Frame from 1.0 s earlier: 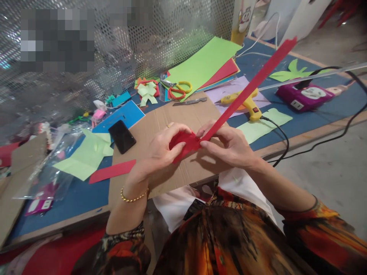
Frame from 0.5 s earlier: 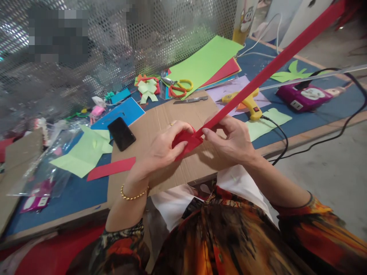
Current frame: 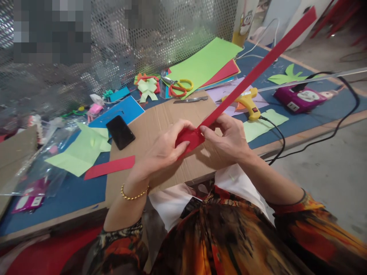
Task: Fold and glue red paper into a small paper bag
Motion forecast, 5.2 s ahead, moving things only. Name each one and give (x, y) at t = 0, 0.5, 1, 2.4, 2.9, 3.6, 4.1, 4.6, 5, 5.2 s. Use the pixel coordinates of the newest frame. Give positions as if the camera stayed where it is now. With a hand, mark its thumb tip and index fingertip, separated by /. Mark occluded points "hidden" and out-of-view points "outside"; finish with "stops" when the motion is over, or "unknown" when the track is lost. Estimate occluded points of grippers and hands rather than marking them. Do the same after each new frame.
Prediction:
left hand: (186, 142)/(194, 133) (186, 143)/(193, 128) (187, 143)/(193, 127) (186, 143)/(194, 127) (187, 143)/(196, 121) (185, 140)/(190, 119) (187, 141)/(191, 119) (187, 133)/(190, 118) (190, 131)/(191, 118) (193, 138)/(192, 118)
right hand: (201, 127)/(202, 131) (200, 128)/(199, 132) (200, 128)/(200, 132) (200, 131)/(201, 134) (196, 134)/(195, 130) (210, 122)/(210, 125) (200, 133)/(196, 134) (197, 141)/(188, 131) stops

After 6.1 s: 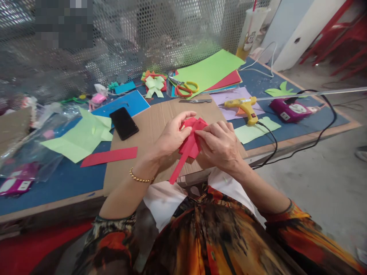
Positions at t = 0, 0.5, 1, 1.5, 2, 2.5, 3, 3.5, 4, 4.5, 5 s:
red folded paper bag with strip handle: (192, 137) (192, 138) (193, 138) (198, 137) (198, 140) (197, 138) (193, 135) (176, 112) (159, 97) (35, 249) outside
left hand: (191, 129)/(197, 115) (192, 130)/(197, 116) (199, 131)/(198, 115) (196, 139)/(200, 115) (193, 143)/(205, 116) (197, 145)/(195, 142) (195, 140)/(188, 138) (184, 112)/(174, 109) (178, 105)/(152, 98) (62, 235)/(27, 253) (49, 272)/outside
right hand: (198, 135)/(193, 135) (200, 136)/(194, 137) (204, 141)/(195, 135) (220, 127)/(208, 122) (206, 131)/(207, 136) (204, 131)/(207, 134) (199, 127)/(204, 130) (217, 107)/(212, 103) (283, 144)/(291, 140) (204, 160)/(208, 141) (171, 171)/(168, 154)

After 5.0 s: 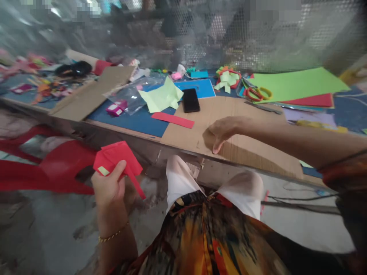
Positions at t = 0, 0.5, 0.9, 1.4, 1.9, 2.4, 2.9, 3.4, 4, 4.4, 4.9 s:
red folded paper bag with strip handle: (117, 159) (130, 147) (174, 126) (275, 136) (274, 182) (275, 165) (274, 165) (267, 159) (267, 158) (267, 160) (266, 166)
left hand: (125, 160)/(113, 164) (144, 149)/(132, 149) (187, 127)/(176, 121) (300, 139)/(273, 133) (288, 179)/(278, 160) (286, 168)/(268, 157) (287, 166)/(264, 155) (280, 158)/(258, 148) (272, 157)/(254, 146) (268, 158)/(256, 148) (250, 162)/(250, 155)
right hand: (209, 152)/(215, 136) (217, 144)/(220, 133) (216, 129)/(215, 126) (271, 153)/(264, 149) (276, 190)/(285, 190) (337, 132)/(331, 147) (302, 145)/(293, 148) (293, 144)/(289, 150) (292, 156)/(294, 152) (288, 158)/(291, 158) (300, 169)/(293, 160)

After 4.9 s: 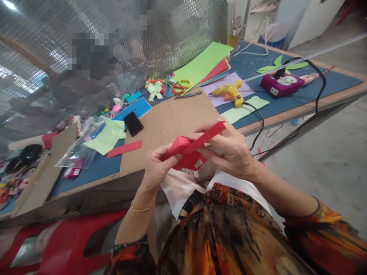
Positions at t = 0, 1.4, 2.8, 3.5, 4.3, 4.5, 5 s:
red folded paper bag with strip handle: (186, 154) (201, 110) (188, 125) (180, 114) (185, 122) (183, 125) (192, 132)
left hand: (182, 155)/(181, 149) (203, 104)/(200, 103) (194, 117)/(195, 112) (177, 106)/(175, 103) (185, 111)/(182, 110) (183, 111)/(181, 110) (195, 122)/(191, 118)
right hand: (197, 145)/(188, 142) (225, 77)/(224, 88) (189, 98)/(198, 103) (191, 128)/(191, 131) (186, 139)/(193, 144) (196, 128)/(198, 136) (187, 109)/(194, 111)

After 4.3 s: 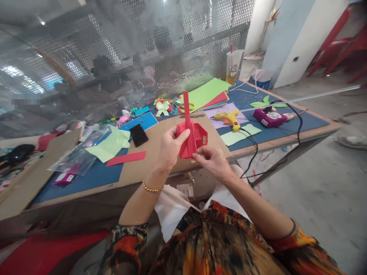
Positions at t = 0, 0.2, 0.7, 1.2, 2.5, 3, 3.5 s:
red folded paper bag with strip handle: (192, 139) (190, 142) (198, 148) (199, 149) (156, 114) (157, 120) (157, 124)
left hand: (194, 130)/(190, 129) (193, 130)/(190, 129) (202, 140)/(198, 136) (203, 138)/(199, 137) (150, 103)/(152, 102) unknown
right hand: (191, 154)/(196, 160) (203, 146)/(203, 152) (195, 129)/(201, 131) (194, 128)/(200, 131) unknown

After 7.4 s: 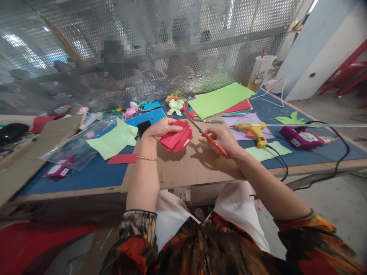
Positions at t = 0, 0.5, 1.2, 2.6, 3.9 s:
red folded paper bag with strip handle: (177, 136) (183, 132) (212, 138) (230, 191) (215, 194)
scissors with yellow and orange handles: (209, 138) (208, 133) (206, 125) stops
left hand: (185, 131)/(185, 128) (185, 126)/(185, 123) (210, 131)/(202, 115) (216, 187)/(242, 173) (209, 186)/(217, 175)
right hand: (195, 137)/(204, 140) (196, 128)/(196, 125) (215, 131)/(217, 137) (237, 183)/(241, 177) (222, 191)/(223, 185)

